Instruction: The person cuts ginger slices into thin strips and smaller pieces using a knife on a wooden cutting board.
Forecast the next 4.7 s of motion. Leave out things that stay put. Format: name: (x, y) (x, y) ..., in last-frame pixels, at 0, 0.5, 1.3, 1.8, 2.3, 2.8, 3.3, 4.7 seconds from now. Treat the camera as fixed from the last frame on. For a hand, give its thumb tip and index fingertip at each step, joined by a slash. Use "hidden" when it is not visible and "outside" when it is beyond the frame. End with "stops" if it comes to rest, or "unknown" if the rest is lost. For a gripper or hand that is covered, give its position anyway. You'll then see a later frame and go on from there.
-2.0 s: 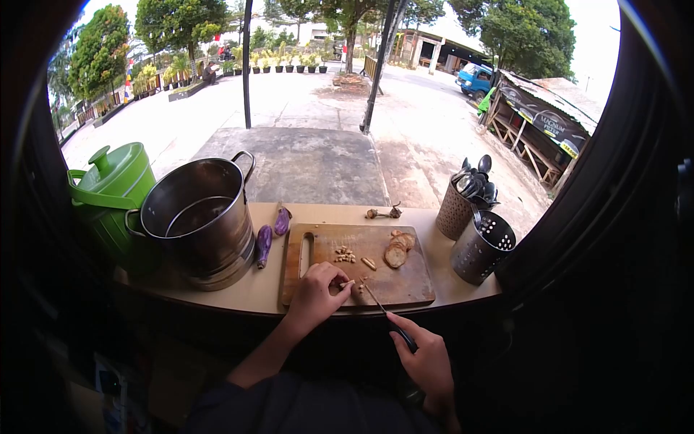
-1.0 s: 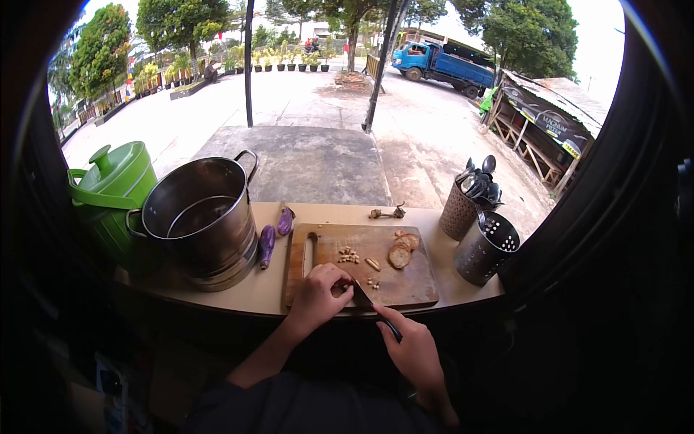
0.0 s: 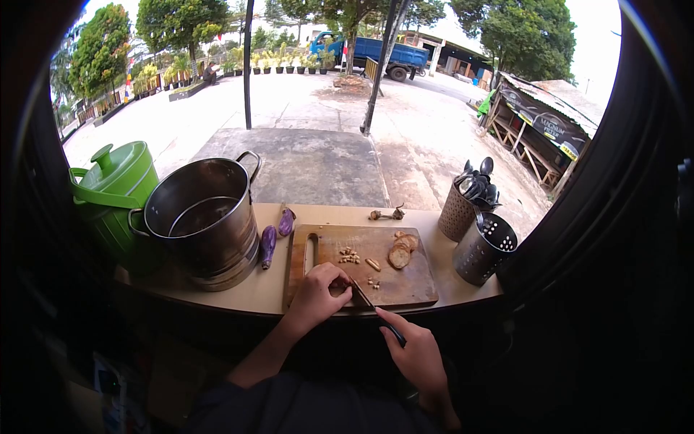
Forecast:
left hand: (348, 289)/(343, 282) (350, 289)/(343, 284) (348, 289)/(342, 283) (348, 289)/(342, 283) (354, 290)/(346, 271) (357, 297)/(357, 268) (345, 291)/(338, 280) (345, 292)/(341, 284)

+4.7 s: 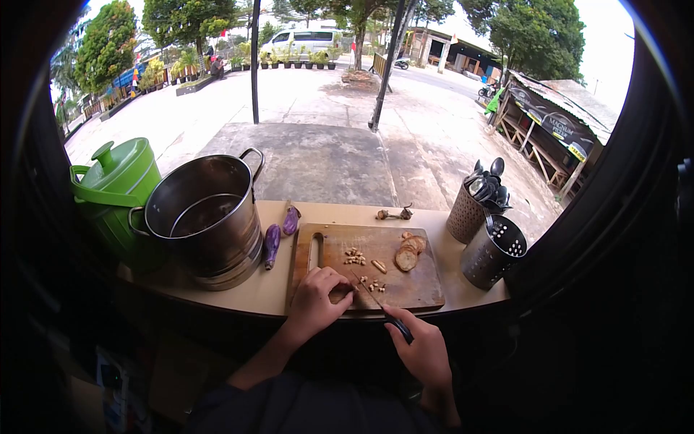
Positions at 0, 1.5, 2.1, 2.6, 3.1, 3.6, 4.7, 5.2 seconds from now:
black-handled knife: (384, 310) (380, 314) (381, 315) (370, 306) (384, 305) (387, 309) (410, 316) (433, 318)
left hand: (350, 294)/(345, 286) (347, 294)/(341, 286) (347, 293)/(341, 288) (347, 294)/(341, 288) (342, 284)/(341, 264) (361, 300)/(362, 279) (348, 277)/(347, 270) (372, 265)/(374, 256)
right hand: (387, 327)/(388, 308) (384, 332)/(386, 312) (385, 332)/(386, 314) (375, 324)/(377, 307) (389, 327)/(399, 305) (390, 326)/(403, 310) (414, 334)/(425, 319) (436, 337)/(448, 326)

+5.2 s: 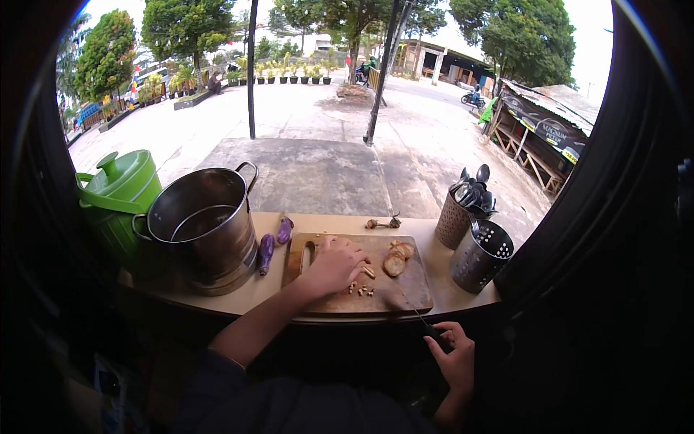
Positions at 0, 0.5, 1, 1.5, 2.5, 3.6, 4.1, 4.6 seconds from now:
black-handled knife: (421, 320) (420, 324) (413, 320) (379, 298) (378, 293) (377, 292) (367, 312) (363, 314)
thin ginger strips: (369, 271) (371, 273) (368, 270) (346, 283) (322, 280) (333, 297) stops
left hand: (361, 270)/(364, 262) (367, 275)/(365, 268) (367, 273)/(366, 267) (351, 293)/(354, 283) (321, 286)/(326, 274) (336, 302)/(335, 290) (334, 299)/(330, 288) (333, 299)/(327, 294)
right hand: (424, 339)/(436, 327) (424, 342)/(434, 331) (416, 336)/(427, 325) (385, 315)/(392, 302) (397, 300)/(395, 288) (389, 309)/(393, 296) (379, 330)/(376, 310) (372, 332)/(368, 313)

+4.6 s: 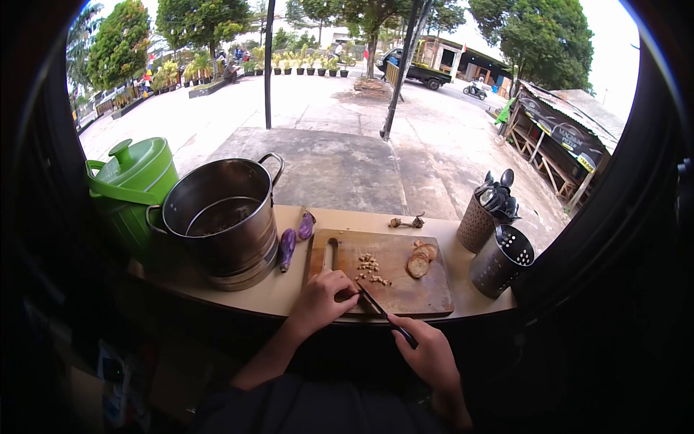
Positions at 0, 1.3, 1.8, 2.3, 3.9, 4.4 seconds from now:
black-handled knife: (387, 316) (389, 313) (391, 321) (387, 320) (370, 313) (371, 312)
right hand: (395, 335)/(393, 315) (398, 334)/(396, 315) (398, 339)/(397, 317) (394, 337)/(392, 317) (373, 329)/(374, 310) (373, 324)/(374, 304)

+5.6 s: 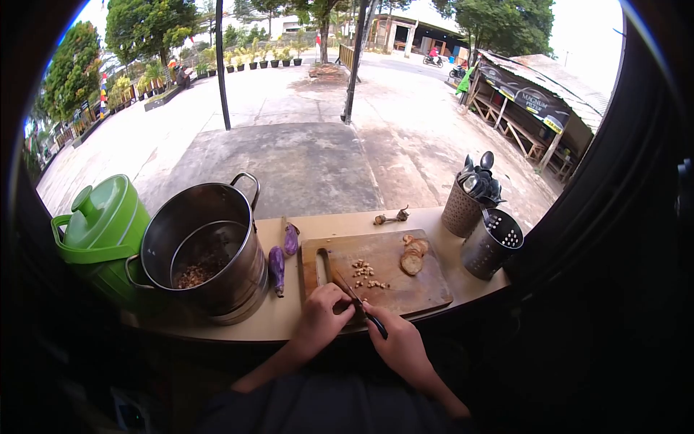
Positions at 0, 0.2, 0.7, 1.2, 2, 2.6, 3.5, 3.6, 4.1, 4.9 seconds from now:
black-handled knife: (362, 308) (367, 313) (365, 310) (366, 310) (373, 312) (378, 315) (384, 301) (386, 308) (373, 317) (358, 297)
left hand: (352, 306)/(346, 302) (352, 307)/(346, 303) (352, 307)/(346, 304) (352, 306)/(346, 303) (349, 301)/(345, 291) (365, 306)/(366, 290) (361, 296)/(366, 277) (356, 296)/(356, 277) (347, 302)/(342, 291) (347, 300)/(343, 294)
right hand: (369, 325)/(368, 306) (374, 331)/(374, 312) (372, 329)/(372, 312) (374, 328)/(372, 309) (377, 325)/(375, 304) (379, 326)/(375, 304) (388, 317)/(397, 303) (387, 319)/(396, 305) (378, 332)/(376, 311) (364, 316)/(363, 297)

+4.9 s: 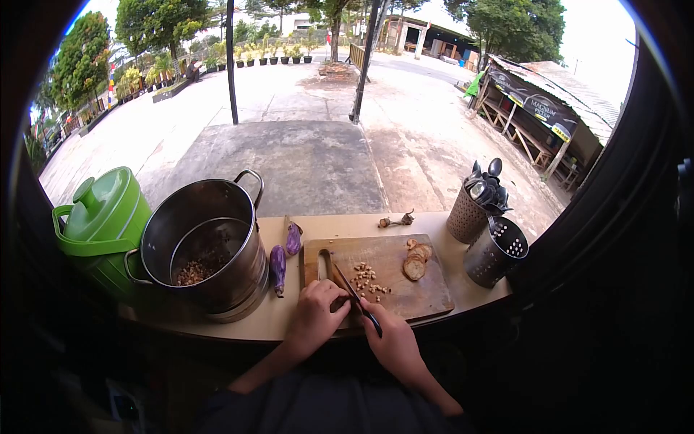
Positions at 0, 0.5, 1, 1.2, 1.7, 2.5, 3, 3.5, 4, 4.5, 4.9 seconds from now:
black-handled knife: (359, 301) (371, 318) (370, 309) (372, 314) (371, 323) (365, 312) (375, 323) (378, 324) (362, 308) (360, 308) (372, 307)
right hand: (364, 320)/(364, 301) (376, 337)/(377, 320) (378, 328)/(377, 307) (377, 331)/(376, 308) (376, 342)/(373, 318) (369, 332)/(367, 309) (378, 336)/(374, 313) (384, 342)/(381, 322) (370, 326)/(367, 306) (369, 324)/(365, 306) (379, 324)/(375, 304)

